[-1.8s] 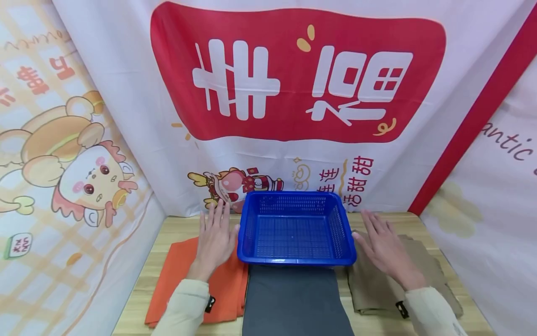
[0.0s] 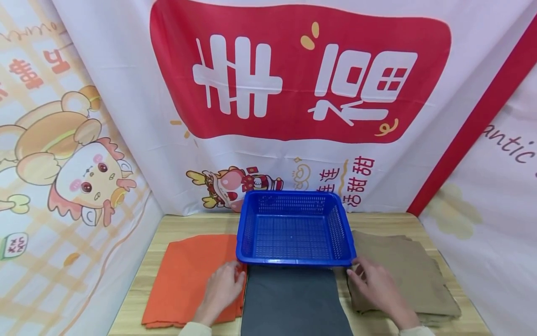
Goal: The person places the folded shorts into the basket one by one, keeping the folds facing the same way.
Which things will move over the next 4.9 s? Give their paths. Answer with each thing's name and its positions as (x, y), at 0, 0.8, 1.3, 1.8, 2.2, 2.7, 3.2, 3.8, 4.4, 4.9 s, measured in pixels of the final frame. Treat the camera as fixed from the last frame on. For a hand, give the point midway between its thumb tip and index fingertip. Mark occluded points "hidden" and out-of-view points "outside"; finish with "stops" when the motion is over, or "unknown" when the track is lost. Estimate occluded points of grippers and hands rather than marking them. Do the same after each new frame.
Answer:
dark gray folded shorts: (294, 302) (294, 302) (294, 303) (294, 302) (296, 303) (297, 305) (297, 305) (297, 306) (300, 308) (304, 308)
left hand: (239, 268) (246, 276) (249, 281) (254, 283) (257, 281) (259, 281) (259, 280) (260, 282) (259, 288) (267, 292)
right hand: (345, 268) (332, 284) (325, 284) (324, 282) (326, 286) (325, 286) (326, 283) (323, 292) (323, 293) (327, 287)

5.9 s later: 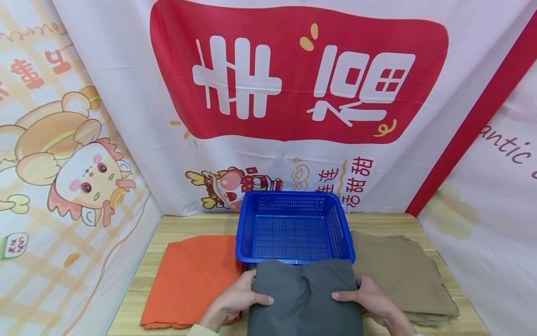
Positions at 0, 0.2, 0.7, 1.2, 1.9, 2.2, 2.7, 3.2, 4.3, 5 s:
dark gray folded shorts: (305, 303) (305, 299) (304, 285) (301, 266) (301, 239) (301, 227) (298, 213) (295, 221) (292, 229) (291, 229)
left hand: (269, 286) (270, 283) (266, 263) (261, 245) (259, 219) (260, 209) (260, 201) (260, 209) (261, 219) (257, 219)
right hand: (331, 289) (332, 284) (333, 267) (329, 251) (331, 226) (329, 212) (325, 202) (320, 210) (317, 221) (317, 220)

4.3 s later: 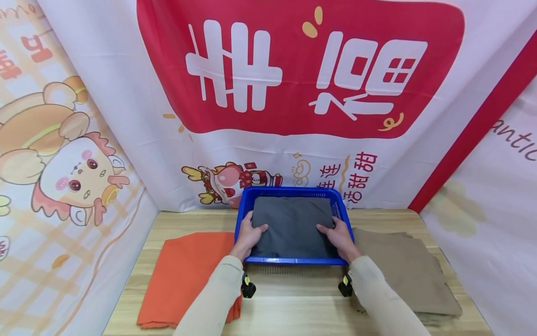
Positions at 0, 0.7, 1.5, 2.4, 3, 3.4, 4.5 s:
dark gray folded shorts: (293, 230) (290, 228) (290, 229) (289, 231) (295, 247) stops
blue plastic basket: (294, 228) (294, 228) (294, 228) (294, 228) (294, 228) (295, 228) (296, 238)
left hand: (260, 217) (256, 217) (273, 223) (272, 233) (251, 219) (235, 232) (236, 248)
right hand: (317, 220) (318, 218) (296, 229) (298, 234) (323, 225) (344, 228) (347, 249)

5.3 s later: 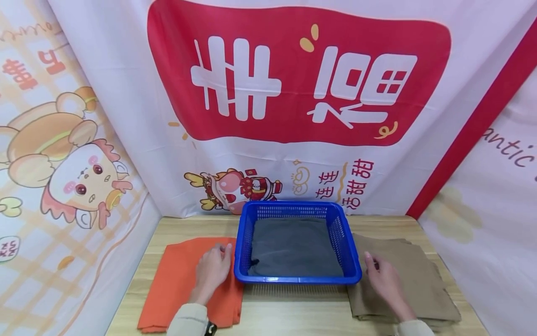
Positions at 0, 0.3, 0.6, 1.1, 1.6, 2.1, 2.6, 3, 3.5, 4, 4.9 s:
orange folded shorts: (196, 283) (196, 283) (196, 283) (196, 283) (199, 283) (200, 284) (201, 284) (201, 285) (196, 298) (198, 304) (197, 304)
left hand: (226, 247) (210, 250) (186, 251) (171, 263) (173, 269) (170, 268) (176, 272) (175, 274) (171, 282) (174, 289) (177, 286)
right hand: (361, 257) (367, 267) (357, 286) (329, 300) (315, 309) (309, 310) (299, 313) (295, 316) (278, 314) (252, 304) (231, 294)

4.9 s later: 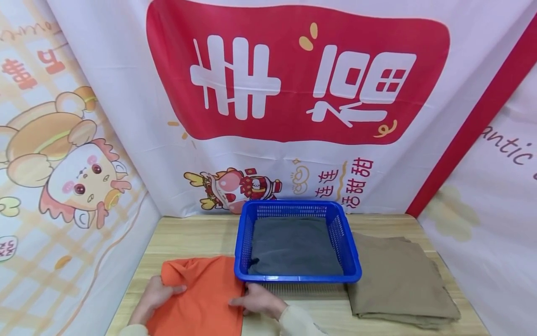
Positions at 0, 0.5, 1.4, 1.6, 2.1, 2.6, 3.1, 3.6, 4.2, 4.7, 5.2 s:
orange folded shorts: (198, 302) (197, 303) (194, 305) (191, 306) (187, 308) (185, 303) (194, 294) (214, 280) (248, 263) (272, 247) (290, 233)
left hand: (178, 285) (179, 285) (178, 286) (174, 287) (173, 287) (172, 278) (175, 268) (190, 251) (219, 236) (240, 221) (257, 208)
right hand: (232, 292) (229, 291) (225, 292) (222, 294) (215, 298) (212, 297) (223, 289) (247, 268) (285, 247) (308, 234) (323, 221)

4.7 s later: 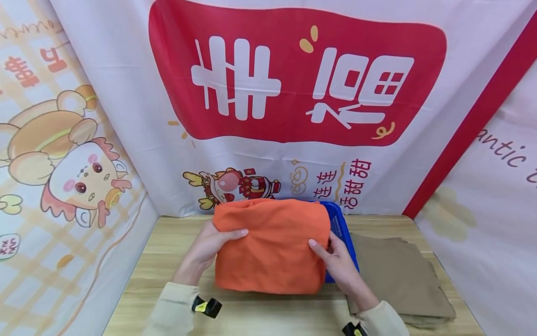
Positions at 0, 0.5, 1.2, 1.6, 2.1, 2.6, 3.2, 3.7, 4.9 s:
orange folded shorts: (271, 245) (288, 233) (295, 234) (294, 238) (292, 240) (291, 242) stops
left hand: (239, 220) (257, 208) (266, 214) (262, 214) (261, 222) (253, 226) (259, 223) (276, 236) (277, 243)
right hand: (306, 233) (322, 221) (323, 221) (320, 225) (316, 229) (316, 232) (306, 230) (297, 241) unknown

